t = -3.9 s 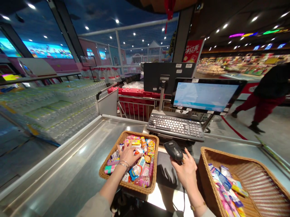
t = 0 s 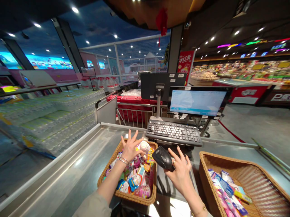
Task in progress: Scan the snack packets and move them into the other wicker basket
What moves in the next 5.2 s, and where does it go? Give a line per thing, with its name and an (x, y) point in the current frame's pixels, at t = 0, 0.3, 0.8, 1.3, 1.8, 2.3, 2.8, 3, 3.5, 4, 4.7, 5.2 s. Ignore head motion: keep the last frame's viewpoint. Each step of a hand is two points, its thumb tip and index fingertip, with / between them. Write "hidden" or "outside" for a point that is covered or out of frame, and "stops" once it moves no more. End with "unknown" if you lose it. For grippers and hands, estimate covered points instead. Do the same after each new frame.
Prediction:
black handheld barcode scanner: (163, 158) (163, 159) (166, 160) (178, 155) (200, 159) (237, 174) outside outside (226, 167) (184, 160) (170, 162) (172, 162)
egg-shaped candy pack: (144, 146) (146, 146) (150, 145) (157, 145) (171, 148) (192, 158) (220, 173) (250, 208) stops
left hand: (142, 151)/(143, 139) (144, 151)/(145, 139) (148, 149)/(149, 138) (157, 149)/(158, 137) (172, 154)/(173, 140) (195, 167)/(197, 149) (226, 183)/(232, 164) (233, 182)/(236, 159) (189, 163)/(188, 144) (158, 159)/(157, 144) (148, 170)/(148, 156) (149, 165)/(151, 148)
right hand: (168, 168)/(165, 163) (169, 168)/(165, 163) (172, 169)/(169, 164) (181, 166)/(179, 160) (200, 169)/(200, 163) (232, 179)/(235, 174) (280, 206)/outside (289, 209)/outside (221, 174)/(225, 170) (185, 167)/(186, 166) (172, 169)/(172, 167) (174, 170)/(174, 168)

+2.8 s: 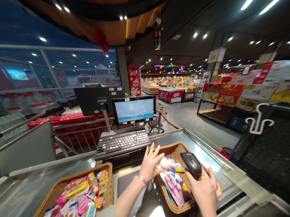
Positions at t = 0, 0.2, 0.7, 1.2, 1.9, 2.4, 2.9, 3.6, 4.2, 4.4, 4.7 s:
black handheld barcode scanner: (191, 164) (194, 164) (160, 160) (134, 170) (123, 180) (126, 179) (129, 178) (124, 179) stops
egg-shaped candy pack: (165, 163) (186, 180) stops
yellow spouted snack pouch: (103, 181) (103, 181) (103, 181) (103, 181) (103, 181) (103, 181) (102, 185) (80, 203) (84, 209) (86, 207) (86, 208)
left hand: (165, 172)/(165, 154) (168, 168)/(165, 149) (138, 170)/(134, 152) (108, 186)/(105, 168) (99, 209)/(98, 188) (101, 200)/(103, 174) (102, 194)/(104, 173) (70, 209)/(72, 206) outside/(78, 199) (89, 216)/(82, 202) outside/(81, 208)
right hand: (187, 170)/(192, 166) (189, 169)/(194, 166) (157, 168)/(161, 161) (135, 178)/(136, 175) (125, 188)/(126, 185) (127, 187)/(128, 185) (130, 186)/(131, 184) (124, 187)/(126, 185) stops

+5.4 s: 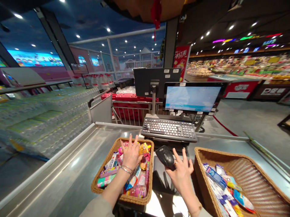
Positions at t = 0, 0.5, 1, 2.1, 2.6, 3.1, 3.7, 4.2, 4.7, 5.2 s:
black handheld barcode scanner: (165, 157) (168, 157) (172, 158) (197, 161) (238, 174) (286, 202) (212, 163) (179, 158) (170, 160) (172, 162)
yellow spouted snack pouch: (144, 149) (154, 145) hidden (178, 146) (197, 156) (236, 183) stops
left hand: (143, 155)/(141, 145) (153, 150)/(152, 141) unknown
right hand: (169, 166)/(167, 164) (174, 167)/(172, 163) (177, 170)/(174, 166) (198, 170)/(197, 162) (232, 179)/(237, 176) (272, 202)/(278, 204) (209, 170)/(213, 165) (179, 167)/(180, 161) (171, 168)/(171, 165) (172, 171)/(172, 167)

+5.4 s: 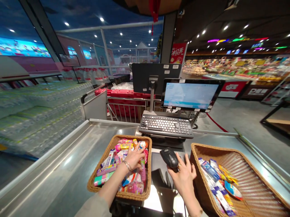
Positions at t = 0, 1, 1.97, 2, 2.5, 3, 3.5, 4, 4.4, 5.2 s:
black handheld barcode scanner: (169, 158) (166, 158) (166, 157) (166, 157) (169, 159) (163, 166) (161, 168) (160, 168) (161, 170) (182, 159)
long pink candy tube: (143, 168) (132, 159) (135, 158) (135, 157) (145, 155) (147, 156) (147, 156) (147, 155) (148, 155) (156, 152)
left hand: (143, 169)/(143, 161) (128, 159)/(124, 161) (128, 160)/(127, 158) (128, 159)/(127, 157) (138, 157)/(137, 157) (142, 159)/(140, 157) (143, 158)/(141, 158) (142, 158)/(141, 157) (143, 158)/(142, 157) (152, 153)/(151, 151)
right hand: (170, 166)/(170, 163) (166, 167)/(167, 164) (167, 166)/(167, 164) (167, 166)/(167, 164) (170, 168)/(169, 163) (169, 178)/(165, 174) (168, 180)/(164, 176) (167, 180)/(162, 175) (168, 180)/(164, 178) (183, 168)/(183, 159)

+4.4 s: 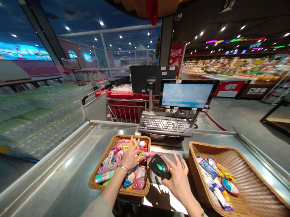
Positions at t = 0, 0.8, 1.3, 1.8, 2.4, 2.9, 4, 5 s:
black handheld barcode scanner: (159, 167) (179, 156) (199, 159) (242, 176) (254, 180) (207, 155) (165, 152) (164, 151)
long pink candy tube: (147, 154) (155, 151) (168, 149) (190, 153) (223, 179) stops
left hand: (142, 156)/(141, 155) (151, 151)/(150, 150) (166, 148)/(166, 146) (194, 151)/(194, 149) (190, 154)/(191, 138) (162, 150)/(160, 136) (134, 157)/(129, 144) (141, 152)/(134, 142)
right hand: (166, 177)/(162, 175) (180, 165)/(180, 157) (197, 166)/(200, 161) (237, 181)/(240, 179) (244, 180)/(249, 184) (202, 160)/(205, 160) (164, 159)/(165, 158) (163, 157)/(164, 155)

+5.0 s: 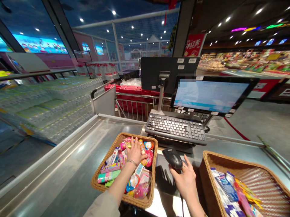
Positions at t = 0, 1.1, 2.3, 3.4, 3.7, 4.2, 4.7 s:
black handheld barcode scanner: (173, 159) (172, 160) (175, 162) (175, 168) (174, 168) (174, 169) (180, 170)
small orange candy bottle: (142, 147) (138, 154) (142, 152) (153, 148) (154, 147) (154, 147) (159, 147)
left hand: (147, 154)/(140, 142) (133, 152)/(133, 157) (139, 159)/(139, 152) (150, 154)/(150, 147) (151, 153)/(150, 146) (151, 152)/(150, 145) (155, 153)/(155, 145)
right hand: (172, 167)/(172, 163) (171, 169)/(171, 165) (175, 171)/(176, 167) (179, 180)/(174, 170) (179, 181)/(174, 171) (178, 181)/(174, 168) (184, 182)/(180, 175)

